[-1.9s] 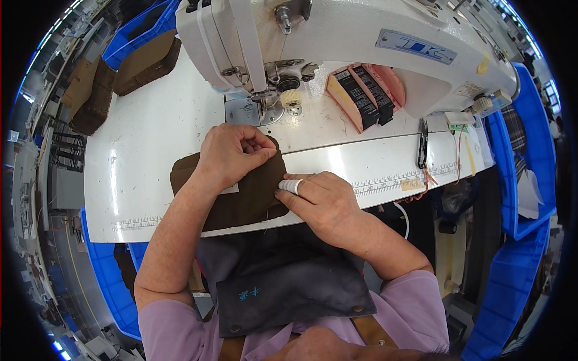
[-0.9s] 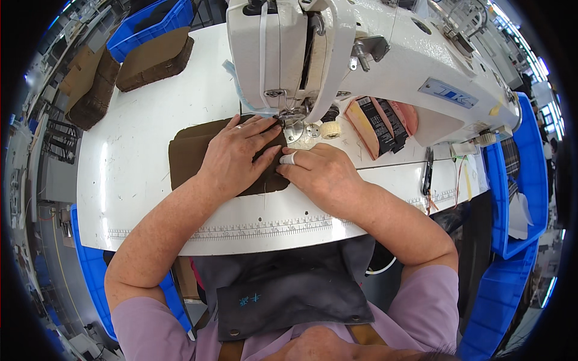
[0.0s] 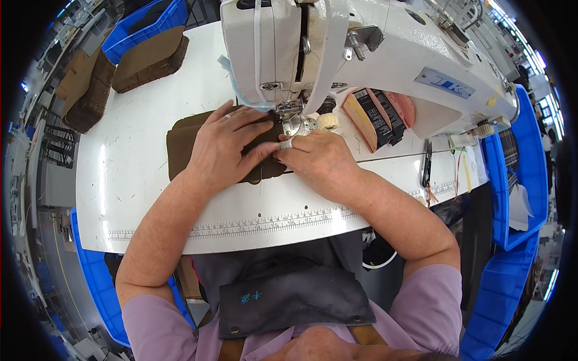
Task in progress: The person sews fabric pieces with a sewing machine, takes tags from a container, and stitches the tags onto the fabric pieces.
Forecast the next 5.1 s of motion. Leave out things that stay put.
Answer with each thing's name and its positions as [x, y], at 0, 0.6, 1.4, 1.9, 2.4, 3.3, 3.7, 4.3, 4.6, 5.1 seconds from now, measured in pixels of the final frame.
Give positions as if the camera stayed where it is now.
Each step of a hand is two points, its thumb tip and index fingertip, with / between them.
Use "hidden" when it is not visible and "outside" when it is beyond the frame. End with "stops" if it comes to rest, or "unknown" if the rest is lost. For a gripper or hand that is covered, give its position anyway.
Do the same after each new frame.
brown fabric piece with white logo label: [226, 146] [227, 147] [228, 147] [227, 145] [225, 126] [245, 171] stops
left hand: [269, 143]/[267, 120] [263, 177]/[270, 169] [264, 179]/[268, 174] [248, 179]/[273, 169] [245, 151]/[274, 142] [269, 154]/[270, 125] [265, 163]/[265, 152] [260, 222]/[264, 217] [262, 224]/[265, 219] [256, 217]/[256, 212]
right hand: [291, 164]/[284, 157] [298, 183]/[294, 172] [294, 182]/[293, 169] [291, 176]/[293, 169] [292, 158]/[291, 149] [293, 152]/[292, 132] [298, 148]/[295, 135] [304, 217]/[305, 209] [294, 224]/[292, 213] [286, 223]/[283, 209]

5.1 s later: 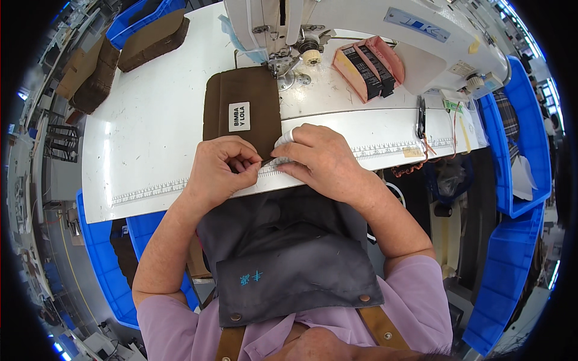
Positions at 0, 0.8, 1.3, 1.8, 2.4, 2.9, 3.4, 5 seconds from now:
left hand: [254, 168]/[255, 163] [249, 161]/[249, 156] [248, 160]/[248, 155] [248, 160]/[249, 156] [259, 162]/[255, 145] [257, 161]/[257, 154] [266, 174]/[271, 165] [265, 172]/[271, 165]
right hand: [284, 172]/[280, 156] [280, 158]/[279, 140] [274, 160]/[277, 141] [272, 159]/[275, 147] [274, 154]/[279, 148] [274, 160]/[281, 151] [287, 196]/[283, 178] [298, 176]/[292, 166]

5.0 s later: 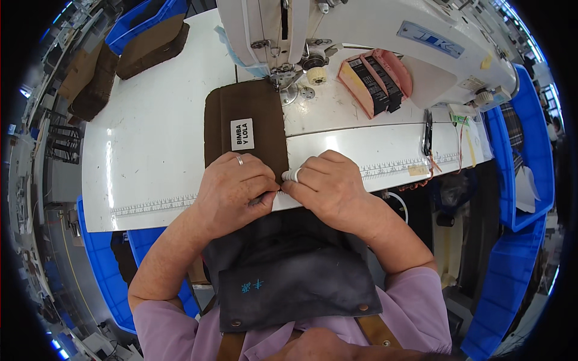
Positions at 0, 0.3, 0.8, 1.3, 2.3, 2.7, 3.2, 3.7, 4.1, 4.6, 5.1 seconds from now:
brown fabric piece with white logo label: [246, 136] [245, 137] [241, 109] [238, 79] [228, 120] [224, 99] [221, 88] [234, 148] [231, 152] [236, 145] [234, 143]
black tag with barcode: hidden hidden hidden hidden hidden hidden hidden hidden [363, 86] [373, 88] [305, 146]
left hand: [265, 191]/[271, 184] [266, 196]/[282, 172] [265, 167]/[278, 154] [259, 123]/[272, 111] [262, 139]/[277, 124] [256, 110]/[269, 96] [252, 98]/[256, 88] [228, 132]/[192, 136] [267, 172]/[256, 126] [291, 183]/[285, 137] [301, 149]/[299, 142]
right hand: [299, 196]/[293, 186] [304, 199]/[302, 191] [296, 160]/[297, 151] [290, 119]/[287, 110] [297, 128]/[289, 118] [293, 123]/[288, 106] [294, 118]/[291, 107] [348, 107]/[348, 103] [380, 106]/[380, 97] [377, 116]/[382, 112] [393, 104]/[397, 95]

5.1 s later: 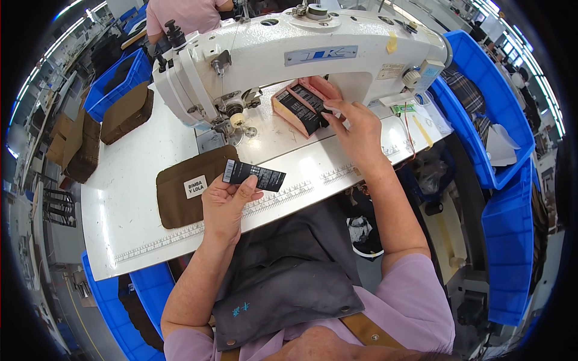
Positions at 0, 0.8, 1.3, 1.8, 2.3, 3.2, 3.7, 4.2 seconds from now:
black tag with barcode: [255, 176] [254, 180] [281, 179] [283, 189] [284, 189] [243, 196] [228, 172] [227, 173]
black tag with white text: [312, 99] [269, 174] hidden hidden hidden hidden hidden hidden
left hand: [251, 179]/[250, 174] [267, 181]/[261, 174] [260, 188]/[252, 175] [270, 200]/[267, 189] [271, 197]/[270, 189] [247, 194]/[244, 189] [227, 167]/[221, 168] [227, 168]/[222, 169]
right hand: [325, 119]/[326, 109] [305, 192]/[299, 177] [296, 185]/[295, 172] [299, 195]/[296, 182] [305, 193]/[303, 182] [272, 196]/[270, 185] [256, 195]/[252, 186] [256, 190]/[256, 184]

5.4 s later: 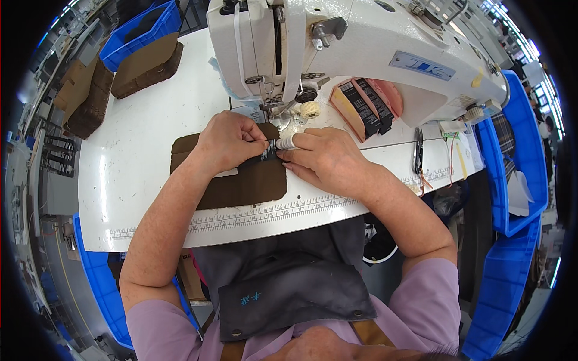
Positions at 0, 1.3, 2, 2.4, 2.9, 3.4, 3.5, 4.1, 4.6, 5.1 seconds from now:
brown fabric piece with white logo label: [229, 166] [224, 144] [224, 143] [224, 142] [222, 138] [223, 120] [222, 119] [222, 119] [196, 171] [207, 211]
black tag with barcode: [258, 153] [252, 132] [253, 132] [254, 132] [253, 130] hidden hidden hidden [220, 156] [232, 191]
left hand: [262, 148]/[256, 147] [256, 155]/[266, 129] [255, 152]/[265, 127] [255, 153]/[266, 128] [255, 148]/[264, 122] [258, 130]/[256, 111] [256, 129]/[255, 111] [255, 127]/[253, 112] [238, 199]/[240, 154] [257, 243]/[263, 206]
right hand: [291, 168]/[286, 156] [284, 148]/[280, 133] [309, 94]/[307, 107] [315, 81]/[300, 97] [310, 89]/[299, 115] [314, 88]/[302, 119] [314, 87]/[302, 119] [315, 90]/[300, 121] [314, 90]/[297, 114] [274, 180]/[267, 169]

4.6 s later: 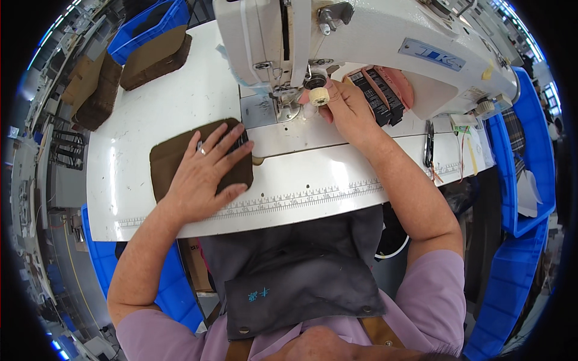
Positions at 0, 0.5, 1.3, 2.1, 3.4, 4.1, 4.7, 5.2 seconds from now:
brown fabric piece with white logo label: [202, 161] [214, 200] [217, 205] [217, 206] [217, 206] [217, 209] stops
black tag with barcode: [227, 146] [238, 181] [243, 194] [243, 195] [245, 200] stops
left hand: [244, 189]/[247, 144] [264, 234]/[270, 197] [273, 228]/[276, 211] [292, 245]/[267, 203] [264, 219]/[256, 195] [268, 223]/[269, 206] [277, 228]/[275, 213] [278, 228]/[275, 214]
right hand: [322, 79]/[305, 103] [281, 169]/[275, 158] [262, 185]/[251, 143] [264, 177]/[249, 141] [262, 196]/[237, 157] [267, 192]/[241, 154] [262, 192]/[241, 152] [262, 193]/[245, 153]

